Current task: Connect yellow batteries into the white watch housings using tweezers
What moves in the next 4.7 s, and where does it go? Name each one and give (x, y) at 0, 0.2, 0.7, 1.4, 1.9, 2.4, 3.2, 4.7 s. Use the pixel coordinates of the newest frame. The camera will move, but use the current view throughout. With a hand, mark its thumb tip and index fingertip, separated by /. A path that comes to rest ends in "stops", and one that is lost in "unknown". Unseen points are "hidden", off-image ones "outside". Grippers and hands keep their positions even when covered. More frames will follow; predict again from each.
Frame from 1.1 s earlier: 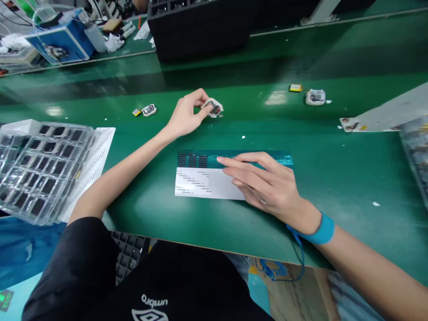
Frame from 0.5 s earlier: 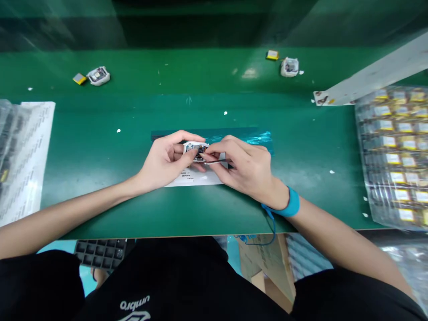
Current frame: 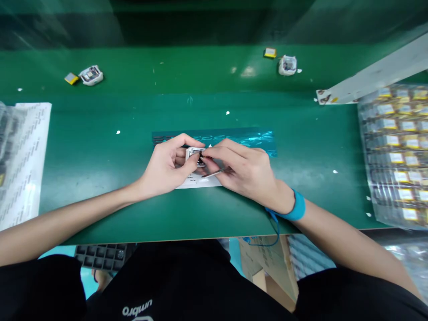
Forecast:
white watch housing: (195, 156) (195, 156) (198, 161) (196, 162) (194, 159) (199, 161) (201, 166) (197, 154)
metal tweezers: (214, 173) (226, 173) (236, 158) (228, 173) (223, 177) (217, 180) (230, 149) (241, 138)
left hand: (205, 158)/(203, 150) (205, 157)/(200, 149) (206, 161)/(209, 155) (205, 160)/(205, 150) (204, 158)/(197, 151) (210, 164)/(197, 155) (205, 168)/(194, 163) (206, 152)/(196, 146)
right hand: (207, 160)/(203, 157) (210, 157)/(204, 153) (213, 151)/(209, 151) (227, 147)/(207, 140) (219, 153)/(212, 153) (212, 159)/(207, 156) (207, 155)/(209, 161) (228, 138)/(218, 152)

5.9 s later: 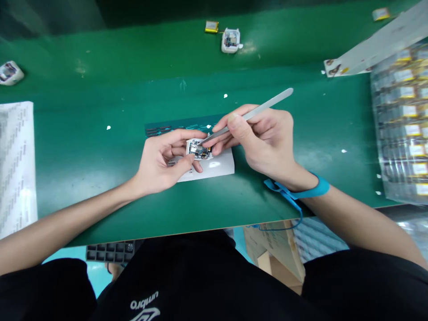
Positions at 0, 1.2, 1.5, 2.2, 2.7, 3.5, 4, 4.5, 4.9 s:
white watch housing: (199, 149) hidden hidden (177, 142) hidden hidden hidden (168, 116) (171, 120)
yellow battery: hidden (154, 128) hidden (165, 135) hidden hidden hidden (139, 121) (145, 124)
metal tweezers: (246, 117) (231, 118) (224, 119) (222, 131) (260, 108) (248, 151) (229, 162) (224, 167) (213, 174)
left hand: (200, 159)/(209, 142) (168, 92)/(153, 93) (178, 100)/(169, 102) (179, 141)/(183, 139) (161, 87)/(155, 70) (146, 79)/(154, 85) (177, 111)/(160, 121) (181, 117)/(161, 133) (180, 121)/(163, 134)
right hand: (224, 115)/(215, 133) (216, 116)/(202, 133) (209, 118)/(197, 136) (203, 132)/(193, 130) (237, 107)/(220, 96) (223, 143)/(201, 138) (206, 149)/(188, 151) (206, 156)/(190, 153) (198, 162)/(193, 153)

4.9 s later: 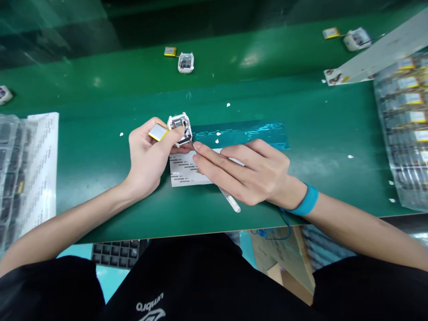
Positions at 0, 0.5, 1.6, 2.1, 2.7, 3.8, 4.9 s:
white watch housing: (180, 129) (183, 129) (107, 76) (89, 78) stops
white watch housing: (186, 62) (186, 62) (186, 62) (168, 63) hidden (206, 143) (208, 147)
yellow battery: (158, 133) (162, 133) (93, 86) (72, 85) stops
yellow battery: (170, 52) (170, 52) (170, 52) (175, 91) (180, 132) hidden hidden
metal tweezers: (216, 177) (221, 176) (226, 170) (234, 168) (242, 140) (231, 143) (234, 149)
left hand: (186, 128)/(171, 141) (188, 130)/(176, 139) (115, 83)/(103, 73) (174, 77)/(160, 60) (199, 105)/(185, 95) (220, 143)/(205, 139) (216, 146)/(217, 140)
right hand: (203, 165)/(197, 157) (204, 167)/(195, 161) (210, 160)/(201, 153) (217, 161)/(206, 153) (236, 143)/(217, 136) (219, 143)/(220, 140) (224, 141)/(215, 135)

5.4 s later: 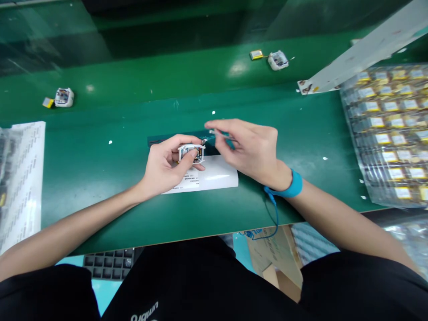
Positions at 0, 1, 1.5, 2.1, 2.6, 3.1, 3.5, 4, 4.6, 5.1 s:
white watch housing: (191, 154) (190, 154) (196, 163) (186, 145) (185, 144) (184, 144) (183, 144) (184, 145) (197, 155) (197, 154)
metal tweezers: (224, 136) (213, 160) (214, 136) (228, 134) (222, 131) (219, 134) (220, 138) (225, 129) (238, 123) (235, 122)
left hand: (202, 153)/(202, 145) (200, 153)/(188, 153) (204, 160)/(195, 158) (195, 140)/(189, 140) (194, 140)/(188, 139) (194, 140)/(189, 139) (192, 140)/(188, 139) (194, 141)/(191, 139) (201, 165)/(209, 147) (202, 164)/(209, 147)
right hand: (220, 134)/(206, 128) (207, 151)/(193, 144) (197, 156)/(203, 156) (216, 127)/(212, 153) (207, 131)/(204, 152) (206, 131)/(205, 149) (210, 137)/(206, 154) (219, 124)/(210, 142) (222, 117)/(213, 137) (221, 114)/(213, 135)

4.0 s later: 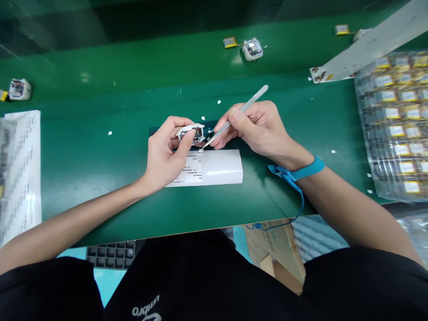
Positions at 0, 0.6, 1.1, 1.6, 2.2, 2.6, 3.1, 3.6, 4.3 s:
white watch housing: (191, 134) (203, 146) (203, 145) (203, 146) (160, 97) (172, 107) (178, 144) (178, 101) (176, 111)
yellow battery: hidden (185, 157) (185, 157) (186, 157) (175, 126) (180, 126) (161, 143) (195, 144) (154, 115)
metal tweezers: (235, 117) (251, 109) (248, 109) (249, 108) (246, 111) (224, 125) (225, 130) (246, 123) (229, 156)
left hand: (200, 132)/(196, 130) (206, 157)/(215, 138) (207, 156)/(215, 138) (207, 155)/(215, 136) (167, 94)/(165, 87) (186, 103)/(176, 99) (183, 145)/(186, 146) (174, 106)/(185, 98) (181, 112)/(172, 118)
right hand: (229, 111)/(217, 133) (235, 102)/(222, 126) (234, 98)/(221, 125) (232, 101)/(219, 125) (231, 109)/(216, 124) (206, 130)/(206, 146) (207, 136)/(201, 139) (227, 122)/(213, 115) (211, 147)/(194, 148)

